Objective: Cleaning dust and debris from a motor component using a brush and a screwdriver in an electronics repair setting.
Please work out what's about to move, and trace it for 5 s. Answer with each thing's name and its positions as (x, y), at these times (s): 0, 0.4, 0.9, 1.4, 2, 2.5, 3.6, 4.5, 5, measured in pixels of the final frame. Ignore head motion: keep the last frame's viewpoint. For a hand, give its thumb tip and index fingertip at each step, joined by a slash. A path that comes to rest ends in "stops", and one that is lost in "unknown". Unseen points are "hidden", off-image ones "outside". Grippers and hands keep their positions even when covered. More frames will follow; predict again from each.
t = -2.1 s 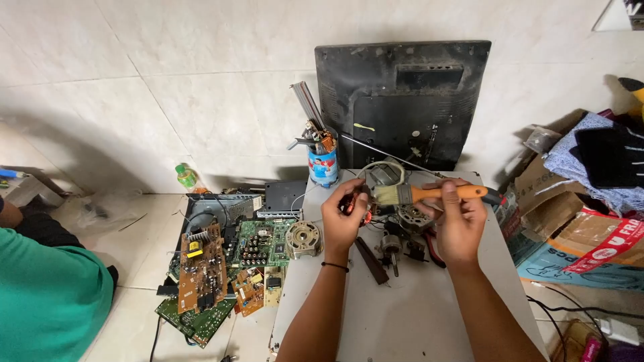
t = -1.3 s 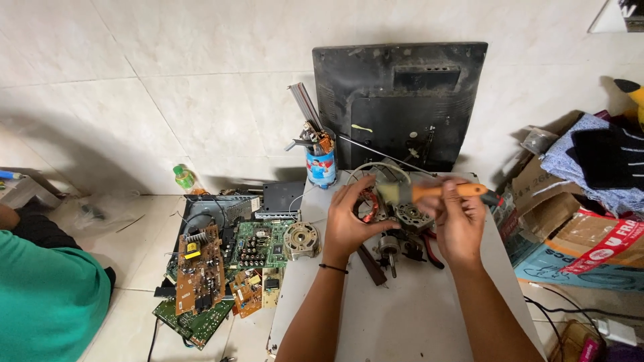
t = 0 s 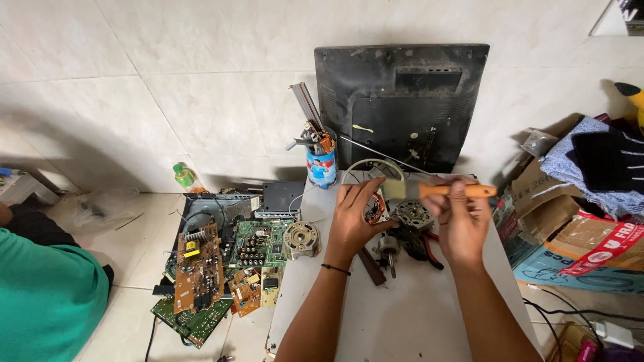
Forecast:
orange-handled paintbrush: (435, 191) (427, 194) (426, 192) (434, 187) (432, 214) (424, 213) (439, 194) (432, 197) (416, 206)
motor stator with copper windings: (373, 207) (362, 200) (365, 200) (374, 206) (378, 207) (384, 201) (374, 189) (371, 189) (364, 185)
left hand: (402, 221)/(384, 175) (395, 214)/(366, 169) (396, 214)/(366, 167) (400, 220)/(377, 171) (404, 222)/(378, 170) (410, 222)/(362, 162) (377, 199)/(375, 191) (379, 199)/(373, 193) (360, 189)/(363, 189)
right hand: (464, 178)/(453, 183) (448, 183)/(442, 187) (450, 181)/(445, 183) (456, 181)/(450, 180) (406, 202)/(408, 208) (404, 199)/(400, 218) (456, 183)/(459, 185) (428, 192)/(423, 189) (410, 204)/(402, 213)

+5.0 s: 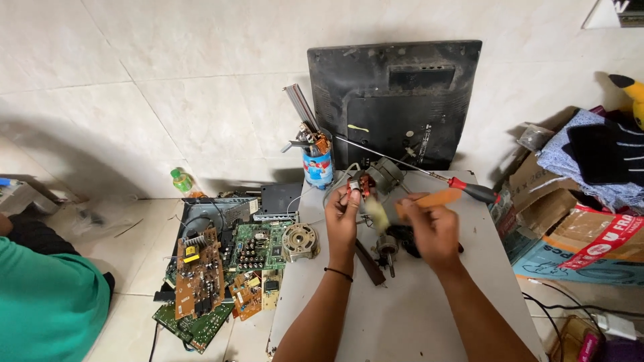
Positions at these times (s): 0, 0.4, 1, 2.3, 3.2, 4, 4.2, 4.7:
orange-handled paintbrush: (413, 205) (427, 195) (410, 202) (414, 205) (410, 208) (417, 214) (426, 197) (430, 194)
motor stator with copper windings: (360, 186) (364, 193) (369, 202) (371, 198) (365, 196) (366, 196) (359, 200) (366, 194)
left hand: (356, 190)/(359, 190) (353, 191)/(360, 194) (357, 190)/(367, 203) (370, 191)/(374, 196) (362, 197)/(368, 193) (369, 192)/(369, 189) (345, 190)/(345, 188) (367, 194)/(368, 185)
right hand: (406, 203)/(399, 213) (426, 193)/(415, 195) (406, 198)/(395, 196) (400, 201)/(395, 193) (403, 209)/(399, 204) (399, 206)/(395, 202) (432, 189)/(426, 195) (422, 188)/(419, 182)

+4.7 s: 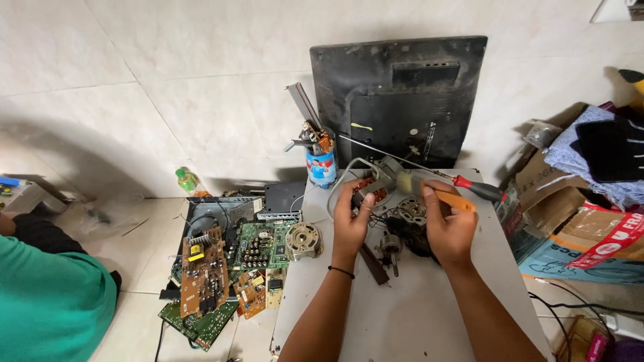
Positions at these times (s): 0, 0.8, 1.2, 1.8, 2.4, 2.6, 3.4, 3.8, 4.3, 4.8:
orange-handled paintbrush: (434, 193) (428, 197) (415, 204) (419, 199) (452, 187) (451, 187) (443, 190) (436, 191) (436, 193) (428, 193)
motor stator with copper windings: (368, 193) (377, 197) (373, 191) (370, 196) (381, 197) (379, 193) (374, 199) (375, 196) (373, 196) (375, 191)
left hand: (370, 193)/(371, 183) (392, 208)/(383, 191) (391, 207)/(381, 191) (389, 206)/(384, 196) (400, 209)/(391, 193) (387, 200)/(379, 185) (369, 203)/(372, 191) (366, 205)/(368, 189) (373, 199)/(374, 190) (371, 193)/(371, 186)
right hand: (425, 187)/(422, 181) (413, 194)/(411, 202) (415, 194)/(407, 194) (420, 190)/(412, 192) (451, 180)/(447, 177) (465, 179)/(456, 190) (440, 183)/(434, 183) (436, 182)/(431, 187) (441, 183)/(440, 192) (426, 186)/(420, 186)

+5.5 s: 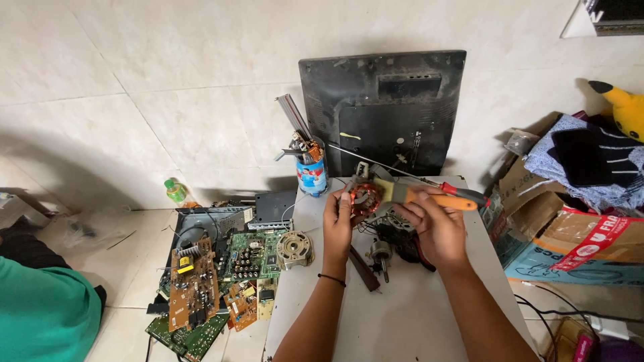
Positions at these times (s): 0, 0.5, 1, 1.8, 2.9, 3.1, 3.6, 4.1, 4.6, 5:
orange-handled paintbrush: (421, 197) (411, 205) (411, 205) (405, 210) (401, 249) stops
motor stator with copper windings: (363, 200) (355, 202) (347, 201) (340, 201) (338, 206) (340, 205) (339, 205) (339, 205) (328, 201) (329, 201)
red-handled needle-nose pliers: (422, 253) (422, 253) (422, 253) (422, 253) (422, 253) (415, 244) (416, 247) (403, 249) (370, 228) (372, 227)
left hand: (343, 194)/(353, 194) (338, 193)/(348, 193) (328, 192)/(342, 197) (324, 196)/(328, 198) (321, 193)/(326, 197) (321, 193)/(327, 197) (323, 195)/(330, 197) (322, 198)/(331, 197) (313, 199)/(312, 188) (320, 199)/(318, 189)
right hand: (423, 191)/(422, 189) (404, 200)/(399, 198) (407, 199)/(396, 199) (401, 203)/(390, 206) (423, 221)/(430, 218) (415, 255)/(438, 234) (426, 266)/(449, 267) (422, 238)/(408, 242) (382, 248)/(385, 232) (380, 246)/(386, 229)

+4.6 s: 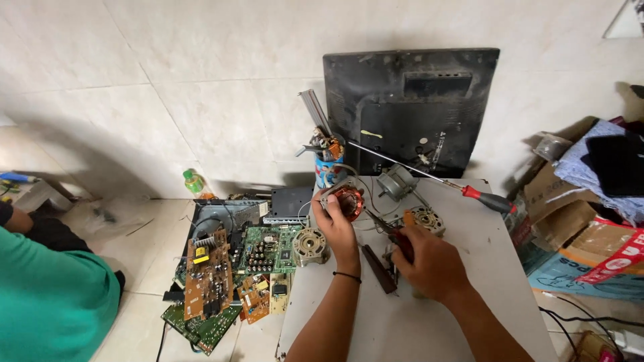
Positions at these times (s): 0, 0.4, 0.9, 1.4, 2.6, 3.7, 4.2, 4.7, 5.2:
motor stator with copper windings: (345, 201) (347, 201) (375, 205) (378, 206) (345, 203) (344, 205) (348, 210) (348, 207) (358, 207)
red-handled needle-nose pliers: (393, 235) (394, 234) (405, 236) (405, 236) (392, 233) (452, 211) (460, 233) (466, 238) (466, 238)
folded dark sandpaper strip: (378, 269) (378, 269) (378, 269) (378, 269) (378, 269) (378, 269) (378, 269) (366, 260) (389, 214)
left hand: (330, 199)/(329, 187) (337, 199)/(336, 188) (376, 204)/(365, 190) (383, 206)/(369, 191) (326, 194)/(335, 192) (322, 195)/(335, 196) (329, 196)/(341, 205) (328, 195)/(340, 203) (360, 192)/(343, 196)
right hand: (399, 252)/(403, 236) (397, 250)/(403, 233) (401, 241)/(409, 234) (399, 242)/(409, 235) (394, 242)/(400, 226) (449, 223)/(462, 210) (456, 238)/(472, 230) (368, 264)/(379, 261) (387, 207)/(396, 207)

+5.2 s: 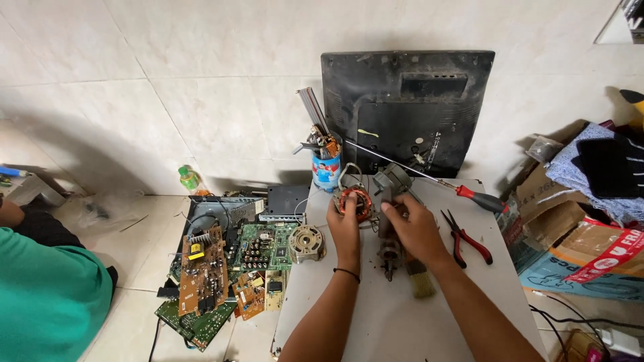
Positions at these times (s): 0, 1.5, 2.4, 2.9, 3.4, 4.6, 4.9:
motor stator with copper windings: (355, 204) (372, 218) (373, 219) (371, 220) (373, 221) (358, 215) (357, 215)
folded dark sandpaper strip: (385, 211) (393, 207) (391, 212) (391, 212) (394, 209) (410, 224) (407, 224)
left hand: (357, 189)/(340, 193) (370, 202)/(365, 200) (368, 200)/(368, 201) (366, 201)/(364, 200) (367, 202)/(364, 202) (351, 194)/(351, 196) (350, 195)/(352, 195)
right hand: (383, 205)/(392, 204) (392, 208)/(399, 215) (390, 212)/(398, 219) (391, 213)/(399, 222) (394, 211)/(400, 218) (414, 207)/(391, 203) (408, 208)/(402, 212)

